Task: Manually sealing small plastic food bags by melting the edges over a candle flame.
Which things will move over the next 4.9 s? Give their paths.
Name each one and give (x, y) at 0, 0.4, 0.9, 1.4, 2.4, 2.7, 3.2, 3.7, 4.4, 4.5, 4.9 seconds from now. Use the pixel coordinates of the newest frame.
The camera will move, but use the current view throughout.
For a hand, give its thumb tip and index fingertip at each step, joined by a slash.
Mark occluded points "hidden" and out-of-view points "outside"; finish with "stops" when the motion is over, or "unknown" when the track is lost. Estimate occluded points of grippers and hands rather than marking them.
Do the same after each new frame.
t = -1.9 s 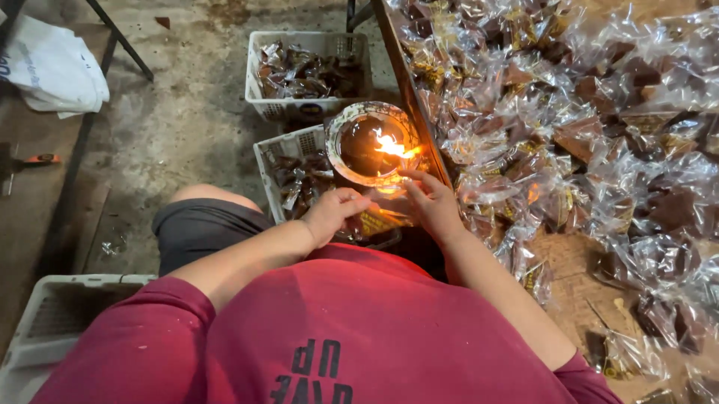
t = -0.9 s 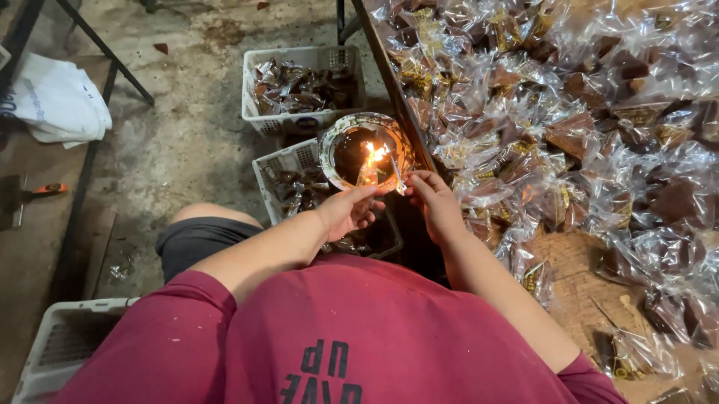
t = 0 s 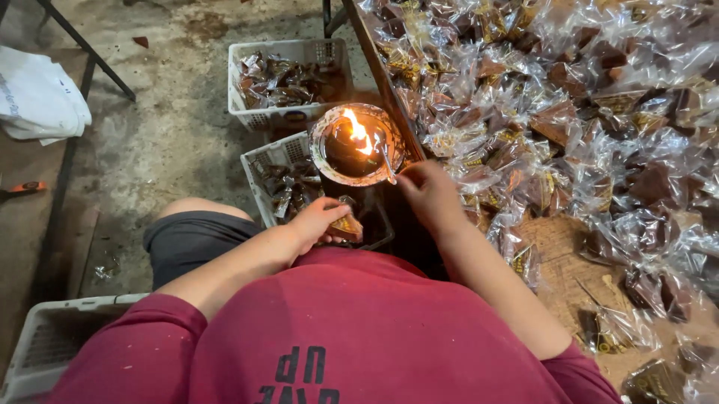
clear bag with brown food wedge: hidden (457, 187) (363, 206) (360, 202) (359, 211) (370, 220) (371, 190) (367, 184) (355, 226) (336, 213) hidden
left hand: (350, 208)/(340, 204) (347, 199)/(348, 200) (350, 215)/(350, 195) (348, 202)/(343, 188) (343, 199)/(341, 197) (377, 243)/(371, 215) (372, 211)/(372, 215) (368, 199)/(371, 206) (355, 214)/(344, 204) (350, 212)/(330, 204) (350, 213)/(348, 206)
right hand: (395, 182)/(402, 176) (435, 179)/(441, 173) (389, 188)/(393, 184) (379, 199)/(386, 202) (377, 200)/(386, 205) (384, 192)/(387, 201) (421, 164)/(417, 159) (393, 178)/(391, 173) (403, 180)/(414, 170) (428, 176)/(446, 160) (454, 159)/(451, 158)

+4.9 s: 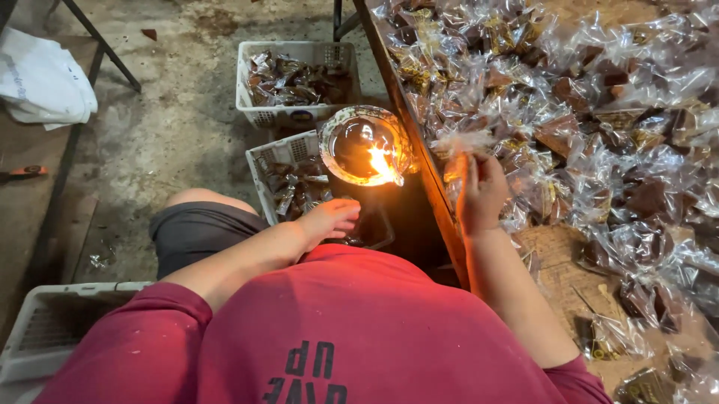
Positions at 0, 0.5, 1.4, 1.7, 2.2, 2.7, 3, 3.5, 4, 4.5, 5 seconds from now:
clear bag with brown food wedge: (461, 155) (377, 198) (376, 213) (375, 217) (376, 212) (374, 217) (376, 208) (367, 168) (387, 201) (357, 219) hidden
empty clear plastic bag: hidden hidden (410, 197) (534, 81) (486, 48) hidden hidden hidden hidden hidden hidden
left hand: (359, 207)/(355, 202) (364, 207)/(362, 191) (362, 215)/(363, 205) (360, 217)/(361, 205) (364, 209)/(361, 209) (376, 235)/(377, 200) (386, 232)/(376, 206) (373, 176)/(374, 189) (382, 213)/(381, 204) (360, 206)/(358, 207) (354, 198)/(352, 198)
right hand: (466, 158)/(463, 157) (408, 176)/(405, 177) (422, 183)/(423, 196) (443, 164)/(487, 128) (386, 203)/(385, 184) (382, 199)/(384, 205) (392, 191)/(394, 180) (421, 169)/(415, 163) (393, 184)/(390, 187) (414, 177)/(418, 178) (443, 169)/(442, 170)

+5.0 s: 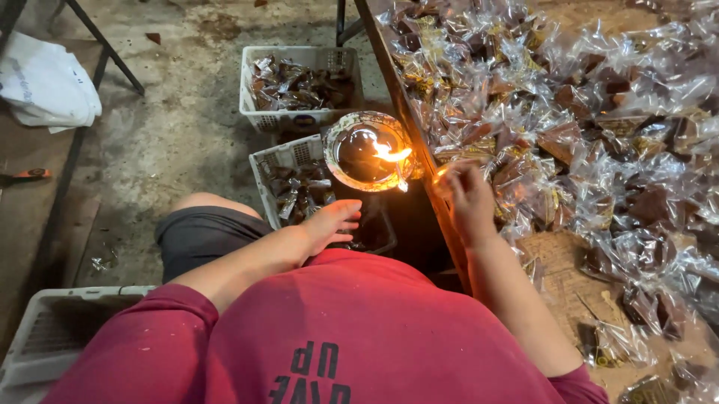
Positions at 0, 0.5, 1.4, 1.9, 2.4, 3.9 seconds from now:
clear bag with brown food wedge: (458, 180) (367, 203) (384, 226) (382, 223) (389, 216) (350, 225)
left hand: (360, 203)/(357, 203) (365, 215)/(362, 191) (373, 218)/(368, 221) (384, 235)/(380, 214) (392, 231)/(385, 224) (352, 209)/(341, 211)
right hand: (449, 175)/(448, 176) (397, 201)/(401, 200) (397, 205)/(399, 187) (389, 208)/(395, 218) (415, 187)/(410, 186) (434, 185)/(439, 174)

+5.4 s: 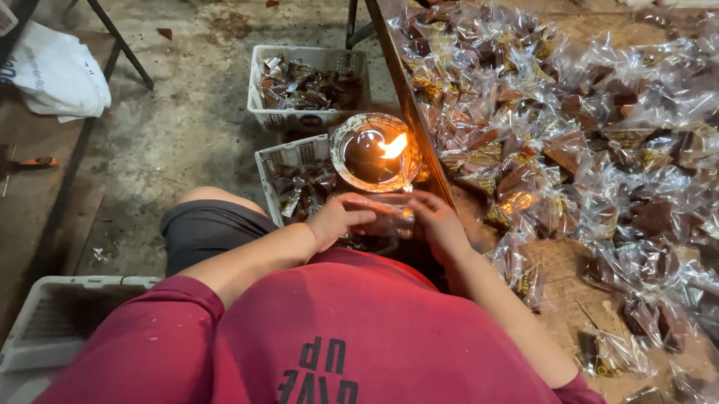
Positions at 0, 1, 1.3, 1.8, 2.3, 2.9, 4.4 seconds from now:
clear bag with brown food wedge: (382, 213) (377, 212) (376, 221) (386, 228) (384, 225) (391, 187) hidden
left hand: (376, 216)/(372, 203) (372, 209)/(371, 199) (370, 209)/(367, 206) (379, 212)/(374, 212) (393, 246)/(390, 220) (393, 206)/(392, 214) (357, 212)/(340, 213)
right hand: (410, 200)/(405, 195) (388, 223)/(395, 220) (390, 213)/(386, 199) (408, 205)/(409, 187) (402, 205)/(401, 213) (452, 182)/(441, 175) (500, 177)/(535, 172)

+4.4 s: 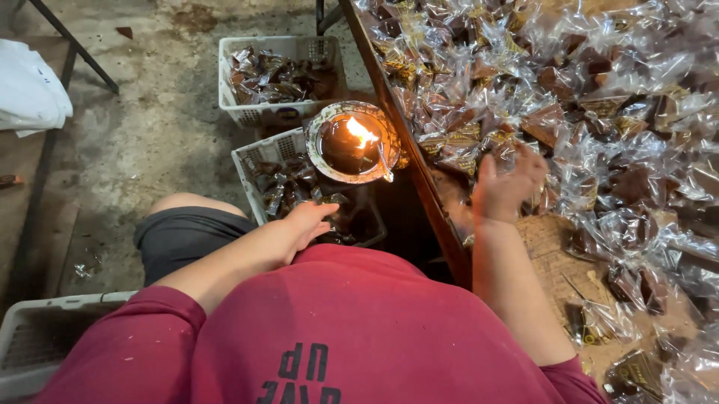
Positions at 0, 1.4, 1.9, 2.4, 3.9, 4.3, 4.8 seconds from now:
clear bag with brown food wedge: hidden (361, 207) (369, 203) (365, 172) hidden hidden hidden
clear bag with brown food wedge: (483, 191) (483, 191) (483, 191) (483, 191) hidden (467, 181) (360, 209)
left hand: (338, 204)/(322, 206) (358, 195)/(353, 194) (379, 230)/(372, 204) (374, 187)/(374, 189) (344, 203)/(324, 197) (351, 205)/(349, 202) (359, 207)/(364, 198)
right hand: (479, 156)/(514, 148) (386, 198)/(391, 200) (402, 180)/(404, 172) (428, 168)/(422, 156) (455, 197)/(476, 174) (453, 168)/(464, 166) (378, 211)/(393, 168)

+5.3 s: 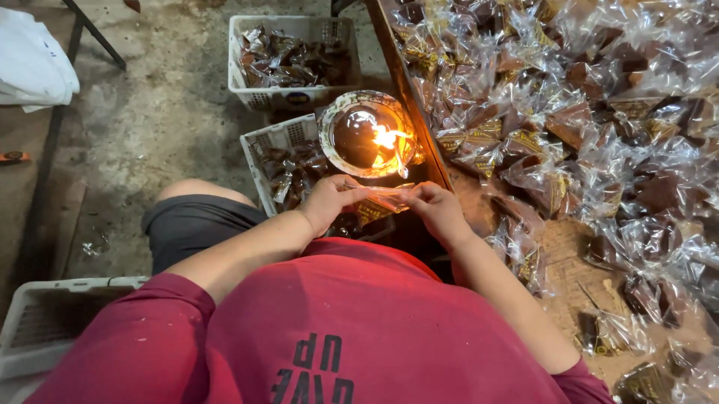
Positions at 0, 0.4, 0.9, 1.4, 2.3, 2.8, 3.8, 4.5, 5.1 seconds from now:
clear bag with brown food wedge: (379, 203) (383, 206) (387, 197) (387, 204) (377, 158) (391, 170) hidden hidden hidden
left hand: (369, 193)/(361, 189) (388, 231)/(377, 212) (393, 225)/(381, 203) (393, 236)/(393, 216) (380, 167)/(380, 180) (394, 191)/(391, 193) (348, 196)/(338, 194) (355, 194)/(355, 176) (370, 201)/(367, 197)
right hand: (400, 198)/(407, 203) (408, 184)/(412, 184) (418, 177)/(413, 172) (421, 180)/(416, 164) (430, 171)/(427, 163) (414, 179)/(406, 173) (480, 165)/(512, 160) (393, 208)/(397, 190) (392, 201)/(380, 186)

